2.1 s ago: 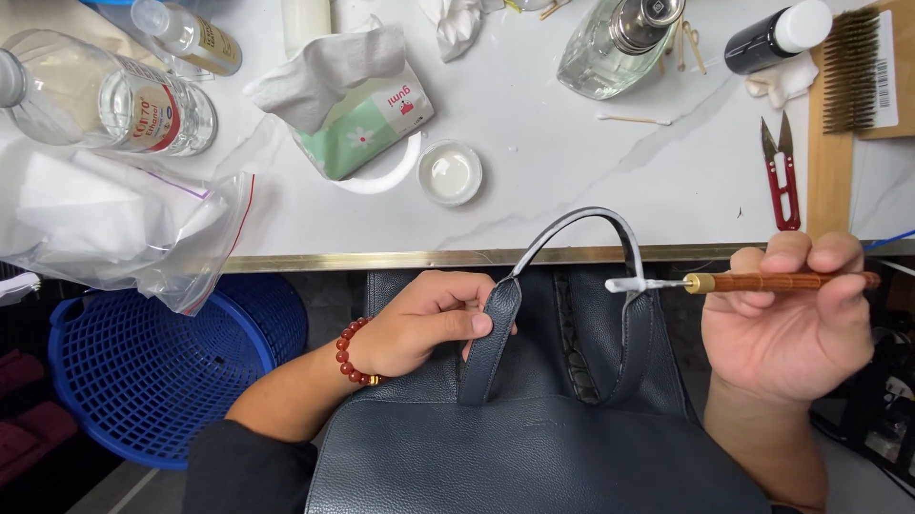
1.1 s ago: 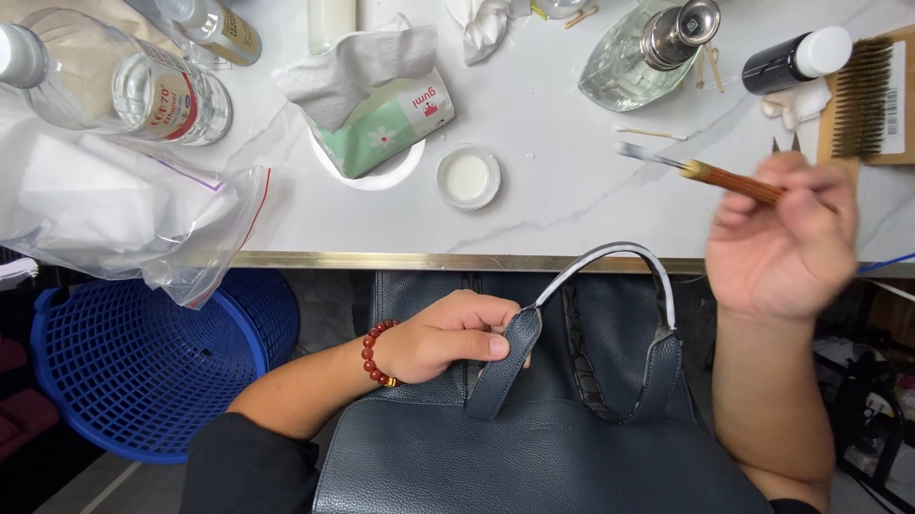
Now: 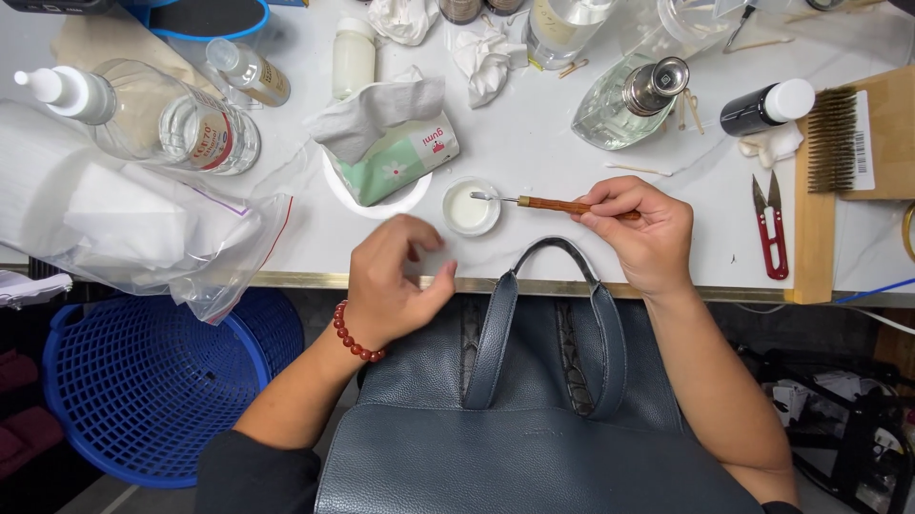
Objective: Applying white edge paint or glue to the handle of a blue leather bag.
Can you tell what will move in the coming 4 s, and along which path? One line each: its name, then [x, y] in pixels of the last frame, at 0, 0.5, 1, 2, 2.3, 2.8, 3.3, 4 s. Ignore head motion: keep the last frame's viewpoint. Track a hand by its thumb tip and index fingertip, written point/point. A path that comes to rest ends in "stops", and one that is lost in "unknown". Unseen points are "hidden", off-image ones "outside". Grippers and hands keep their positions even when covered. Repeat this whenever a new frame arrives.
wooden-handled applicator tool: [555, 204] [566, 190] [573, 170] [593, 166] stops
white tissue: [372, 111] [372, 111] [372, 111] [372, 111] [372, 111] [372, 111] [348, 82] [600, 239]
green tissue pack: [396, 154] [396, 154] [396, 154] [396, 154] [396, 154] [396, 154] [389, 140] [407, 119]
small cup of white glue: [470, 207] [492, 180] [501, 166] [520, 152] stops
left hand: [451, 265]/[432, 243] [490, 211]/[484, 122] [509, 208]/[495, 105] [505, 192]/[505, 102] [390, 221]/[382, 160] [357, 211]/[332, 178] [346, 95]/[325, 86] [554, 322]/[551, 298]
right hand: [587, 215]/[597, 214] [591, 200]/[598, 184] [592, 189]/[600, 162] [619, 185]/[626, 164] [654, 179]/[662, 165] [661, 178]/[670, 166] [669, 178]/[676, 168] [622, 304]/[624, 250]

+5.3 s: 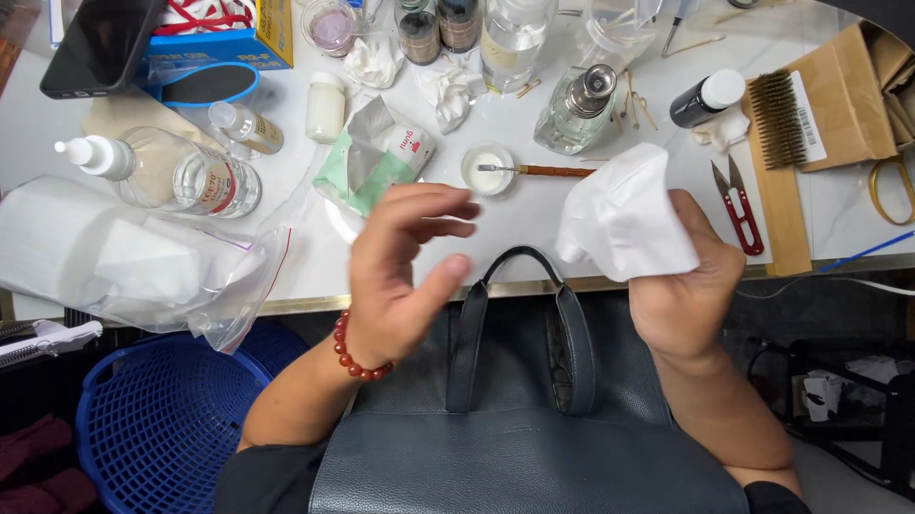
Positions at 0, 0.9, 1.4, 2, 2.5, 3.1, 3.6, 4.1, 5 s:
wooden-handled applicator tool: [546, 170] [543, 167] [554, 159] [552, 156] [551, 153] [552, 150] [554, 158] [549, 161] [540, 156]
white tissue: [626, 217] [462, 256] [473, 216] [399, 143] [456, 164] [502, 174] [507, 208] [443, 220] [410, 188]
green tissue pack: [376, 160] [376, 160] [376, 160] [318, 142] [324, 148] stops
small cup of white glue: [488, 170] [488, 170] [504, 144] [492, 111] stops
small white bottle: [326, 107] [326, 107] [326, 107] [295, 85] stops
left hand: [460, 261]/[435, 201] [432, 240]/[426, 249] [445, 202]/[448, 207] [374, 168]/[383, 145] [436, 207]/[455, 185] [464, 204]/[486, 189] [483, 226]/[495, 215] [409, 241]/[433, 226] [375, 210]/[398, 192]
right hand: [614, 238]/[621, 218] [569, 178]/[568, 160] [575, 175]/[574, 157] [577, 173]/[579, 155] [575, 169]/[577, 151] [575, 167]/[579, 150] [575, 171]/[577, 154] [573, 169]/[575, 147] [574, 163]/[562, 149]

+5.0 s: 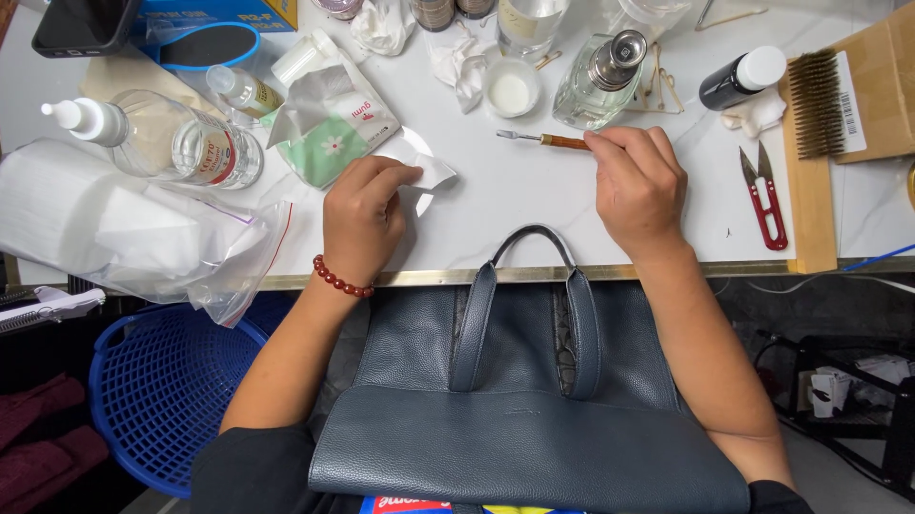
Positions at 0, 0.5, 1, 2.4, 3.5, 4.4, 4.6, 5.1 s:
wooden-handled applicator tool: [566, 141] [587, 135] [590, 138] [590, 132] [583, 125] [580, 121] stops
white tissue: [426, 168] [510, 151] [518, 179] [516, 147] [508, 188] [436, 143] [417, 131] [421, 127]
left hand: [391, 190]/[415, 173] [488, 182]/[499, 153] [488, 207]/[500, 185] [501, 167]/[511, 158] [485, 205]/[499, 194] [456, 122]/[461, 90] [424, 124]/[423, 95] [406, 143]/[415, 110]
right hand: [601, 150]/[590, 135] [617, 150]/[609, 130] [617, 155]/[612, 134] [614, 147]/[611, 128] [608, 144]/[606, 125] [600, 148]/[607, 135] stops

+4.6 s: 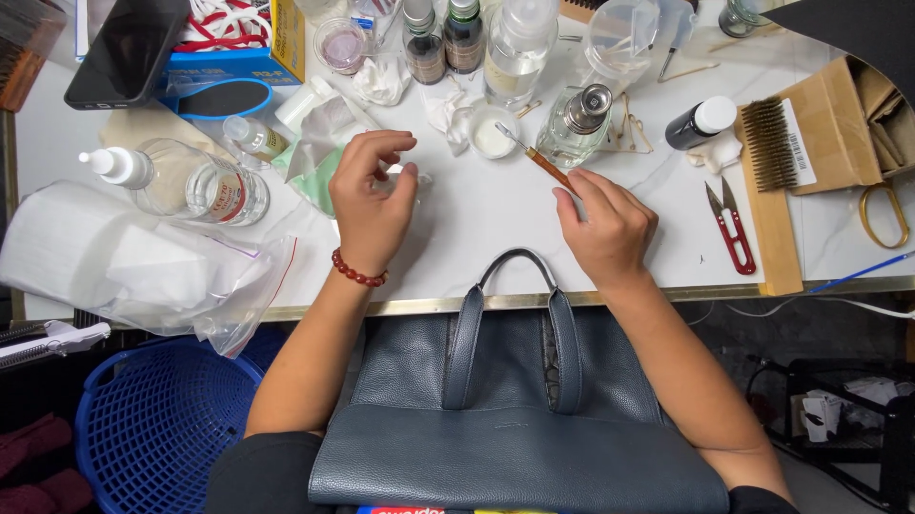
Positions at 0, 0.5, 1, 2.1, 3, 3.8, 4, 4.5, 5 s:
blue leather bag: [508, 413] [508, 413] [508, 413] [496, 416] [499, 423] [499, 425] [499, 426] [500, 428] [491, 431]
white tissue: [403, 174] [410, 173] [419, 193] stops
left hand: [411, 168]/[409, 143] [396, 184]/[402, 156] [384, 199]/[377, 166] [459, 306]/[462, 304] [466, 377]/[474, 349] [463, 387]/[470, 355] [462, 386]/[471, 357] [465, 386]/[474, 358] [464, 385]/[476, 349]
right hand: [562, 189]/[574, 173] [571, 183]/[579, 176] [579, 181]/[586, 175] [549, 296]/[553, 284] [593, 339]/[587, 290] [590, 342]/[580, 303] [594, 339]/[583, 304] [584, 344]/[581, 302] [600, 352]/[585, 310]

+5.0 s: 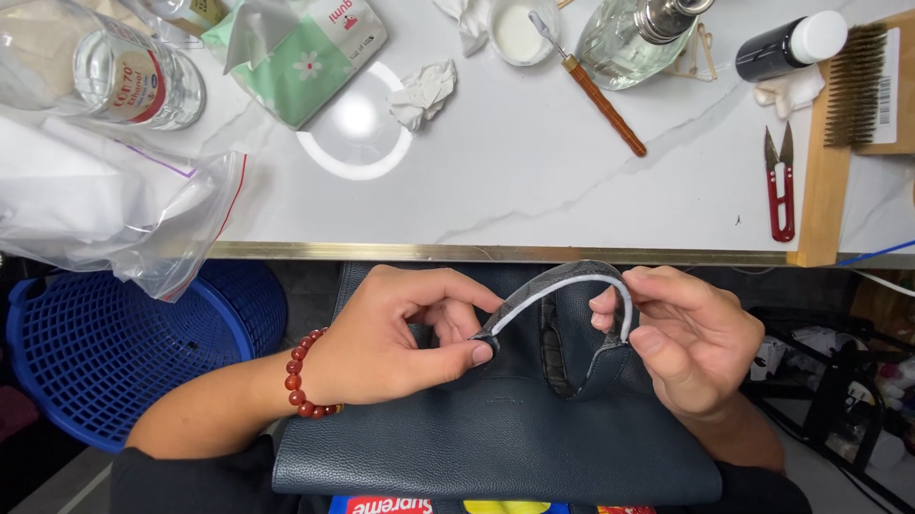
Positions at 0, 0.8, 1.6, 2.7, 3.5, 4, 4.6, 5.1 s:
blue leather bag: [497, 393] [477, 392] [477, 390] [476, 392] [480, 391] stops
left hand: [482, 354]/[499, 310] [479, 354]/[482, 312] [478, 360]/[480, 317] [476, 364]/[483, 320] [467, 350]/[470, 310] stops
right hand: [642, 322]/[634, 272] [547, 393]/[588, 306] [528, 391]/[553, 302] [525, 408]/[557, 311] [563, 356]/[599, 287] [619, 311]/[618, 276] [609, 319]/[611, 278] [624, 323]/[612, 277]

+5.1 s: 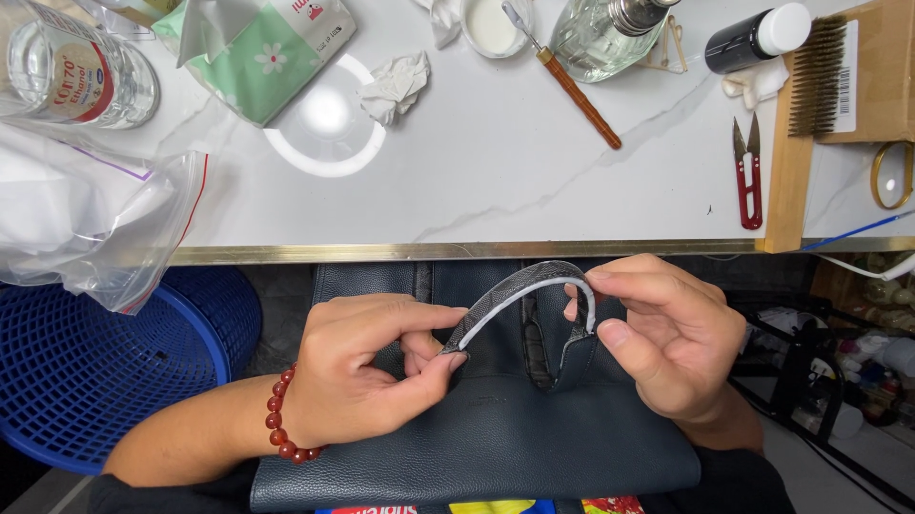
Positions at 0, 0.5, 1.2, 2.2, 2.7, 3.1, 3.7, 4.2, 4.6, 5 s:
blue leather bag: [478, 395] [479, 394] [464, 403] [447, 405] stops
right hand: [609, 320]/[596, 275] [605, 318]/[595, 272] [498, 401]/[503, 313] [495, 410]/[497, 329] [485, 424]/[481, 342] [512, 409]/[526, 313] [507, 410]/[513, 313] [488, 424]/[484, 330] [481, 436]/[474, 347] [483, 431]/[479, 341]

